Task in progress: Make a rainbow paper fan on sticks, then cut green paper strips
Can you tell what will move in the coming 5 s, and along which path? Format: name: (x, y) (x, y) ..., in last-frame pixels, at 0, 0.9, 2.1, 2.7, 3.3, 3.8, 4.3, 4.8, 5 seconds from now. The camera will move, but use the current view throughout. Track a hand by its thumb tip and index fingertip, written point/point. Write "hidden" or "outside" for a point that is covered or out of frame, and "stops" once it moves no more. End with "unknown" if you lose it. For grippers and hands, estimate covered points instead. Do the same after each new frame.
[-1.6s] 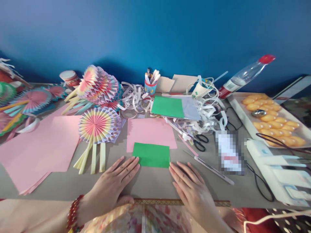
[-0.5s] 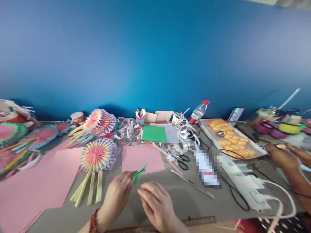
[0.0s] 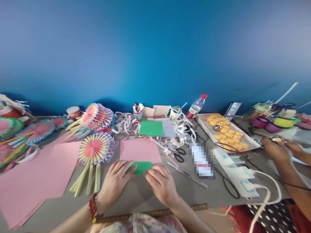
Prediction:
left hand: (130, 172)/(137, 167) (128, 175)/(129, 178) (126, 171)/(125, 175) stops
right hand: (148, 176)/(144, 175) (146, 175)/(146, 177) (146, 173)/(147, 173) (146, 173)/(147, 173) (151, 172)/(150, 175) (152, 173)/(152, 175) stops

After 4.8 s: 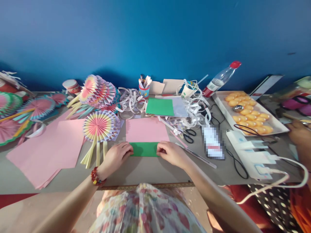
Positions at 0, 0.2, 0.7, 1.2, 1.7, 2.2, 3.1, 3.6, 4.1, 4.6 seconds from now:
folded green paper: (144, 150) (144, 150) (145, 149) (146, 147) (145, 149) (145, 150) (142, 141) (145, 149) (146, 151) (142, 151)
left hand: (133, 151)/(131, 153) (133, 151)/(132, 153) (132, 152)/(137, 149) (134, 162)/(146, 155) (129, 179)/(135, 155) (129, 177)/(133, 156) (136, 151)/(139, 147) (137, 152)/(141, 149) (137, 157)/(139, 157) (134, 149)/(134, 152)
right hand: (160, 153)/(160, 155) (160, 153)/(160, 156) (160, 154)/(153, 152) (154, 160)/(147, 155) (164, 165)/(156, 157) (167, 160)/(162, 155) (143, 160)/(139, 156) (155, 154)/(150, 154) (154, 159)/(152, 160) (152, 152)/(153, 154)

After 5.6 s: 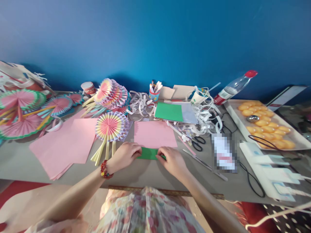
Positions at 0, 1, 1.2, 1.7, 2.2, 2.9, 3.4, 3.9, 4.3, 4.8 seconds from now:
left hand: (139, 152)/(140, 156) (141, 158)/(139, 161) (140, 155)/(137, 158) (139, 153)/(138, 156) (138, 154)/(138, 158) (139, 155)/(137, 158) (140, 158)/(149, 157) stops
right hand: (159, 155)/(159, 156) (156, 160)/(158, 162) (157, 158)/(158, 160) (158, 158)/(157, 158) (157, 158)/(157, 158) (157, 158)/(157, 158) (157, 158)/(157, 158) (165, 158)/(165, 159) stops

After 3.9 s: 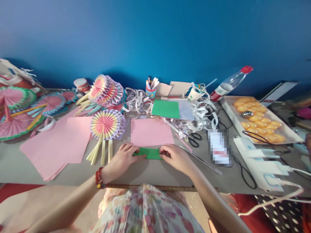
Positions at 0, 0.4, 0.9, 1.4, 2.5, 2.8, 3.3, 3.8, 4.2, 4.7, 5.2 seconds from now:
folded green paper: (149, 153) (149, 153) (149, 153) (150, 154) (150, 153) (150, 153) (151, 153) (151, 153) (149, 154) (148, 147) (151, 149)
left hand: (137, 157)/(148, 155) (135, 156)/(147, 155) (136, 157)/(147, 155) (137, 160)/(145, 157) (138, 187)/(144, 160) (140, 182)/(143, 157) (142, 184)/(146, 157) (142, 184)/(147, 157) (139, 176)/(143, 157) (146, 157)/(147, 156) (141, 151)/(146, 148)
right hand: (162, 155)/(162, 156) (163, 154)/(162, 156) (164, 155)/(163, 156) (163, 155)/(162, 156) (160, 164)/(152, 157) (160, 164)/(151, 157) (178, 167)/(167, 157) (168, 165)/(164, 156) (159, 159)/(155, 157) (150, 163)/(148, 160) (159, 154)/(155, 154)

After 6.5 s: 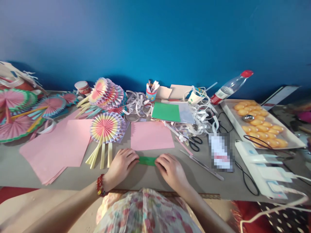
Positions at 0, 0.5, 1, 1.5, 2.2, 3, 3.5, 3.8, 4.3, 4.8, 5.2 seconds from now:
left hand: (138, 159)/(139, 160) (138, 155)/(137, 158) (137, 152)/(137, 156) stops
right hand: (158, 162)/(156, 165) (158, 158)/(158, 160) (158, 157)/(158, 159) (158, 157)/(157, 159) (158, 158)/(157, 159) (158, 158)/(157, 159) (157, 158)/(157, 159) (159, 158)/(158, 160) (161, 159)/(160, 162) stops

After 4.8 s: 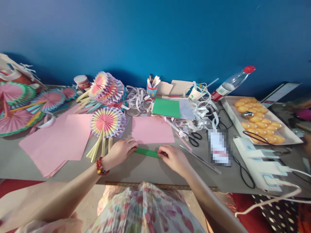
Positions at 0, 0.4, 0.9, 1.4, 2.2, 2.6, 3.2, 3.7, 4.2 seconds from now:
left hand: (137, 146)/(137, 149) (137, 146)/(137, 149) (137, 147)/(136, 149) (135, 148)/(143, 147) (128, 158)/(137, 152) (127, 161)/(136, 153) (126, 158)/(136, 152) (156, 180)/(159, 152) (138, 173)/(140, 149)
right hand: (161, 154)/(160, 157) (161, 154)/(160, 157) (161, 154)/(160, 156) (159, 156)/(151, 154) (173, 163)/(161, 158) (176, 163)/(165, 155) (163, 166)/(160, 153) (162, 166)/(159, 154) (156, 169)/(156, 153)

